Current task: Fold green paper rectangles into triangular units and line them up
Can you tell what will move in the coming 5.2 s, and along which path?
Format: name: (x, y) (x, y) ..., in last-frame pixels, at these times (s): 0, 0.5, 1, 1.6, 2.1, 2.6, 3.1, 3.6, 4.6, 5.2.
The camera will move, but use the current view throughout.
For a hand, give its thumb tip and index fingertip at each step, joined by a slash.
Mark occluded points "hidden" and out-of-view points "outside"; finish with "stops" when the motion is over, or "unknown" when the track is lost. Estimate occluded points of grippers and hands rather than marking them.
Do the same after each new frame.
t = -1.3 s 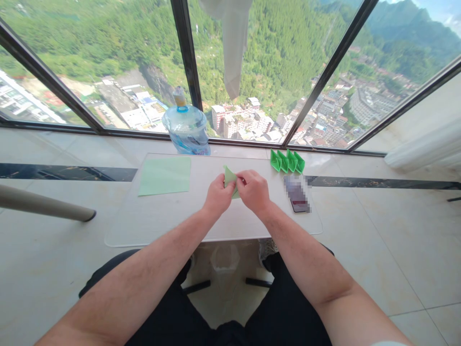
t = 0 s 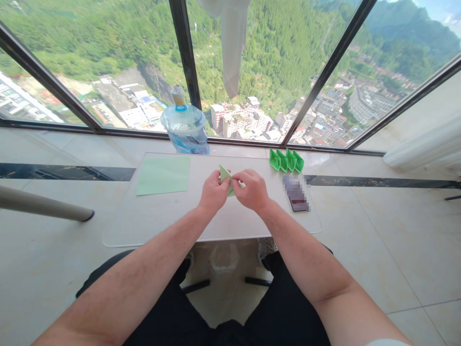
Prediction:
folded light green paper: (226, 179) (234, 185) (235, 180) (233, 178) (235, 179) (235, 180) (237, 184) (228, 190) (221, 173) (223, 175)
left hand: (231, 178)/(231, 174) (233, 174)/(230, 176) (242, 184)/(234, 172) (236, 183)/(229, 168) (235, 182)/(232, 173) (236, 183)/(235, 175) (240, 186)/(237, 173) (228, 168)/(222, 174) (235, 180)/(231, 176) (231, 175)/(229, 171)
right hand: (236, 179)/(232, 182) (235, 180)/(238, 181) (238, 179)/(241, 179) (239, 180)/(236, 178) (241, 179)/(237, 176) (239, 173)/(241, 177) (236, 173)/(244, 179) (228, 184)/(234, 190) (236, 175)/(240, 184) (239, 175)/(236, 168)

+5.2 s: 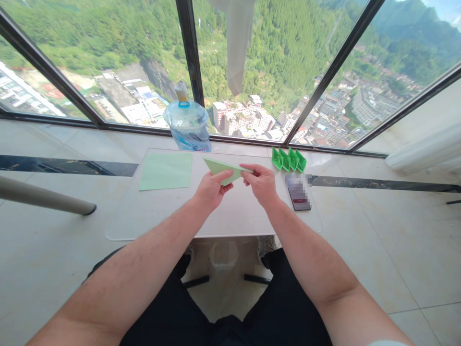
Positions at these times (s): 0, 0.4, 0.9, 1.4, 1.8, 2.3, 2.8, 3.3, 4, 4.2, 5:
folded light green paper: (225, 172) (225, 172) (224, 175) (229, 174) (234, 170) (231, 168) (224, 164) (235, 173) (233, 179) stops
left hand: (234, 172)/(231, 168) (234, 171)/(232, 168) (232, 167)/(227, 169) (235, 171)/(232, 171) (237, 179)/(232, 177) (242, 180)/(237, 179) (236, 171)/(228, 160) (236, 176)/(237, 161) (232, 173)/(235, 162) (223, 174)/(232, 160) (234, 182)/(229, 162)
right hand: (242, 172)/(239, 165) (246, 174)/(241, 173) (239, 176)/(240, 175) (241, 174)/(243, 180) (247, 170)/(249, 176) (244, 171)/(246, 177) (233, 179)/(232, 182) (239, 177)/(236, 179) (241, 175)/(233, 166) (242, 177)/(233, 166) (240, 174)/(240, 158)

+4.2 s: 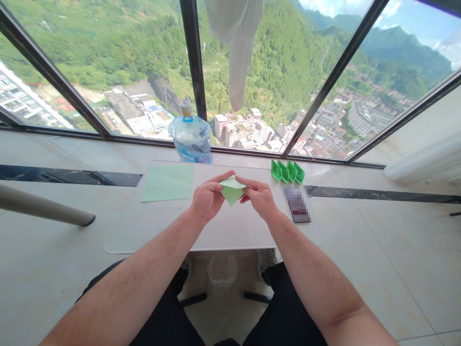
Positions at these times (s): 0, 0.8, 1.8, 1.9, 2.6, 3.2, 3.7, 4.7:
folded light green paper: (232, 189) (233, 191) (234, 182) (234, 182) (240, 195) stops
left hand: (224, 187)/(233, 173) (235, 194)/(230, 175) (231, 179)/(224, 169) (232, 180)/(225, 171) (242, 190)/(234, 186) (241, 187)/(236, 191) (239, 188)/(235, 191) (236, 189)/(234, 187)
right hand: (243, 189)/(234, 178) (240, 186)/(241, 170) (240, 184)/(246, 174) (241, 185)/(248, 168) (240, 186)/(241, 187) stops

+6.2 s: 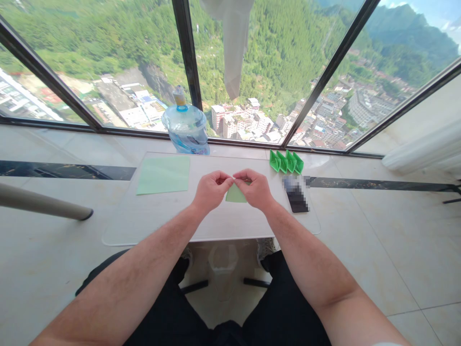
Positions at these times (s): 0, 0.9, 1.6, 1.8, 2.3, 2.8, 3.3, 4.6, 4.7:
folded light green paper: (236, 191) (241, 181) (242, 185) (242, 185) (242, 184) (237, 181) (238, 167) (236, 172) (234, 172)
left hand: (234, 180)/(231, 184) (231, 179)/(228, 183) (232, 183)/(229, 187) (232, 183)/(229, 187) (231, 182)/(228, 186) (226, 178)/(224, 183) (228, 171)/(225, 177) (228, 174)/(224, 181) (227, 174)/(223, 181)
right hand: (236, 180)/(233, 179) (239, 177)/(243, 178) (243, 170)/(244, 176) (244, 169)/(245, 175) (243, 171)/(244, 175) (243, 174)/(247, 179) (233, 175)/(235, 180) (240, 170)/(242, 178) (240, 169)/(242, 177)

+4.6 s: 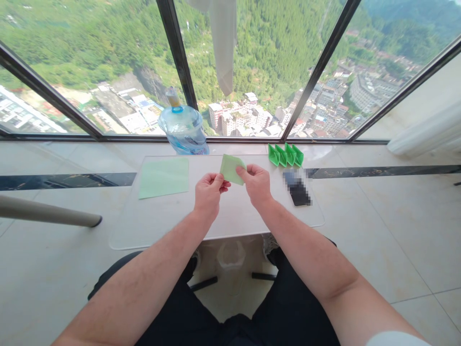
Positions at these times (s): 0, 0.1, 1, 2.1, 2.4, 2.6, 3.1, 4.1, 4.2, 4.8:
folded light green paper: (233, 169) (232, 169) (230, 186) (229, 189) (230, 190) (230, 189) (230, 189) (230, 191) (230, 191) (225, 182)
left hand: (225, 172)/(222, 179) (224, 172)/(221, 179) (234, 184)/(228, 183) (230, 183)/(230, 186) (231, 183)/(230, 187) (233, 182)/(231, 187) (235, 181)/(230, 183) (230, 177)/(227, 182) (231, 176)/(227, 182) (219, 172)/(219, 170)
right hand: (236, 167)/(240, 174) (236, 166)/(240, 174) (234, 181)/(239, 187) (232, 183)/(231, 185) (234, 181)/(231, 184) (235, 180)/(232, 183) (233, 176)/(233, 180) (229, 178)/(235, 184) (230, 177)/(235, 183) (235, 185)/(230, 169)

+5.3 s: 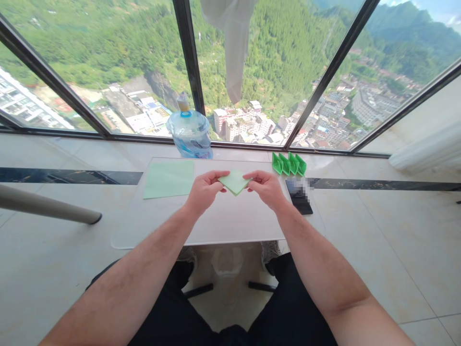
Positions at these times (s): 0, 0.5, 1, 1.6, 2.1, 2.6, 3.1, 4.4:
folded light green paper: (235, 182) (237, 179) (239, 179) (238, 180) (241, 182) (240, 181) (238, 198) (242, 198)
left hand: (224, 186)/(230, 173) (227, 180)/(225, 173) (227, 179)/(226, 175) (227, 179)/(223, 177) (232, 184)/(230, 179) (229, 182)/(227, 178) (230, 204)/(234, 204) (233, 199)/(235, 198)
right hand: (248, 183)/(243, 178) (250, 180)/(247, 176) (249, 180)/(248, 175) (247, 180)/(249, 177) (248, 184)/(245, 178) (252, 183)/(252, 179) (249, 198)/(246, 198) (252, 195)/(248, 196)

